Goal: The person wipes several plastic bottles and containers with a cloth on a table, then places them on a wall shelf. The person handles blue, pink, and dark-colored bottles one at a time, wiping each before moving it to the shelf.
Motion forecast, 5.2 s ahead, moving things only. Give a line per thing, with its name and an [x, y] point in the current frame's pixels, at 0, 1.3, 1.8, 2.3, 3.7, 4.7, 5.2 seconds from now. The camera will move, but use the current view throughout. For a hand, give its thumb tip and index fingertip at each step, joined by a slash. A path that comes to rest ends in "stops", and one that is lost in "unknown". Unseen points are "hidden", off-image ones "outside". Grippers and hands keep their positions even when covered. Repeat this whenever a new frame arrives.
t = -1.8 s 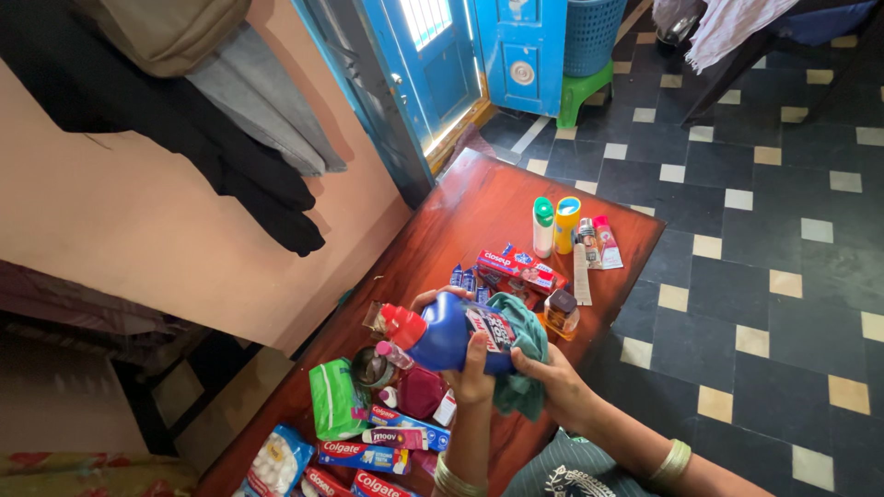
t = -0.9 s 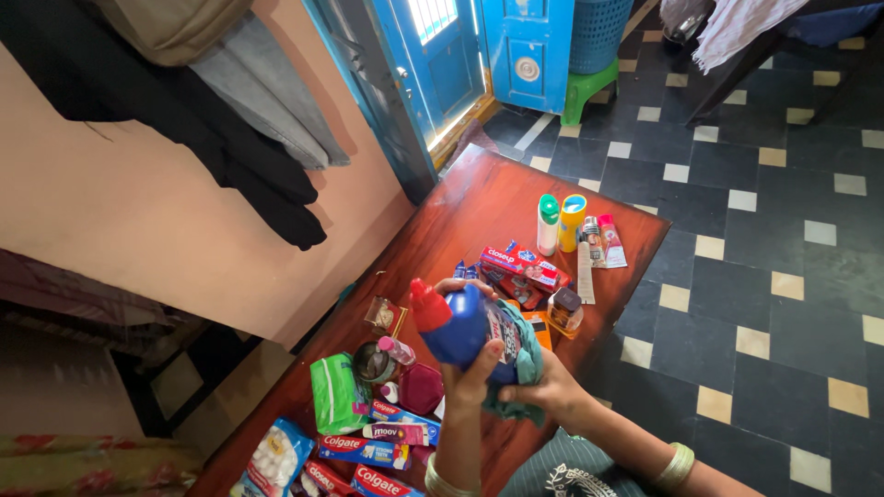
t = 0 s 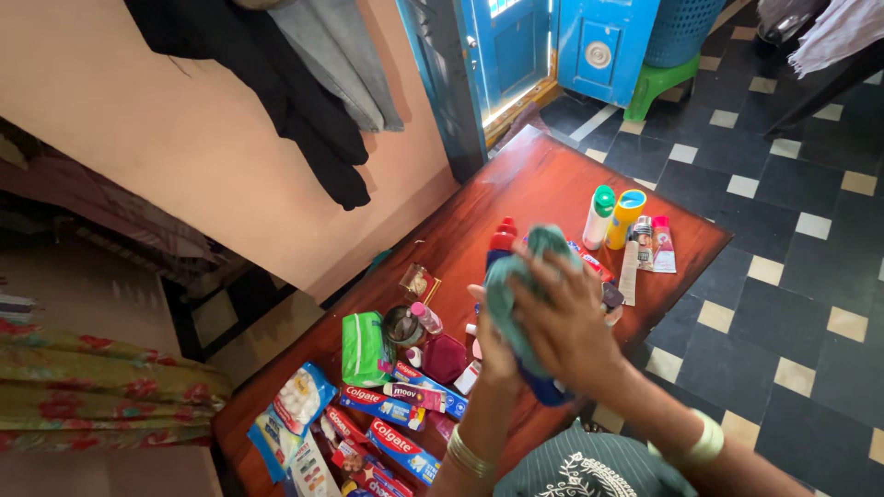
blue Harpic bottle with red cap: [525, 320] [517, 356] [459, 418] outside hidden hidden hidden
teal cloth: [522, 297] [515, 313] [510, 365] [484, 431] stops
left hand: [472, 287]/[530, 269] [563, 379]/[529, 322] [494, 420]/[431, 401] outside unknown
right hand: [521, 321]/[510, 282] [501, 275]/[491, 279] [493, 337]/[493, 333] [502, 400]/[486, 383] outside unknown

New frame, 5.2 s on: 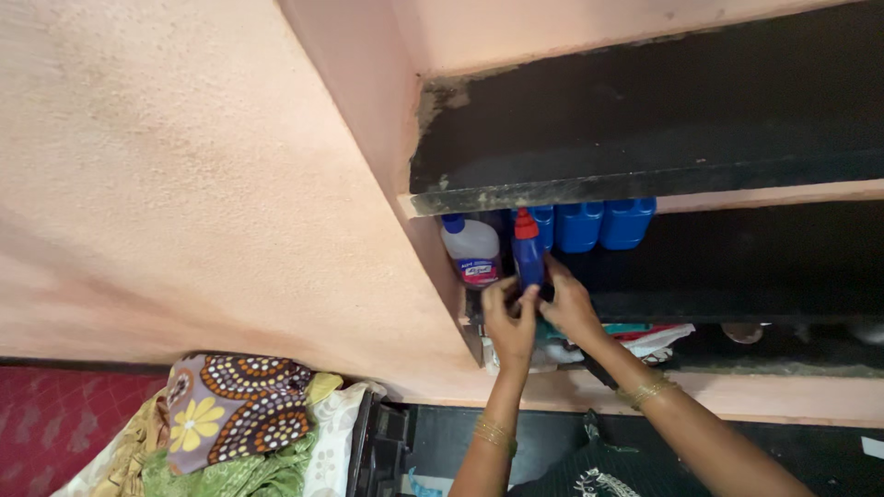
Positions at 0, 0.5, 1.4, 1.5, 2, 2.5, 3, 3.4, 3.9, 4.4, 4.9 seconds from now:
blue Harpic bottle with red cap: [528, 258] [527, 260] [500, 269] [500, 269] [490, 267] [489, 269] [489, 269] hidden hidden hidden hidden
clear bottle with pink label and blue cap: [471, 253] [478, 246] [469, 270] [470, 270] [459, 264] [459, 268] [459, 268] hidden hidden hidden hidden
left hand: [535, 286]/[509, 281] [487, 263]/[453, 220] [493, 297]/[453, 280] [491, 304]/[454, 286] [477, 316]/[459, 301] [501, 337]/[483, 327] [658, 399]/[631, 365] outside outside outside unknown
right hand: [528, 298]/[545, 249] [519, 302]/[544, 253] [505, 315]/[517, 264] [502, 315]/[517, 264] [494, 312]/[511, 263] [496, 315]/[521, 265] [650, 404]/[653, 373] outside unknown

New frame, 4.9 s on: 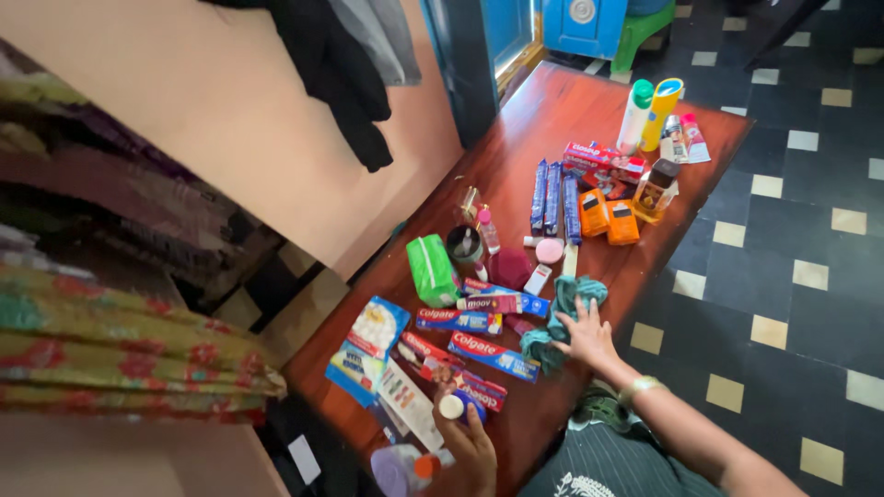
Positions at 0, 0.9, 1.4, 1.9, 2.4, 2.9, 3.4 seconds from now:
teal cloth: [566, 315] [597, 238] [606, 178] [622, 209] [610, 220] [587, 251] [537, 297]
dark blue lotion bottle with white cap: [464, 407] [618, 270] [615, 204] [611, 182] [616, 166] [580, 193] [524, 239]
left hand: [467, 405]/[446, 390] [570, 264]/[621, 262] [617, 253]/[583, 214] [571, 219]/[608, 212] [569, 218]/[612, 205] [507, 248]/[573, 229] [469, 302]/[521, 270]
right hand: [556, 349]/[558, 312] [607, 231]/[604, 202] [615, 187]/[626, 154] [627, 249]/[631, 223] [614, 251]/[604, 222] [582, 270]/[563, 234] [524, 314]/[511, 289]

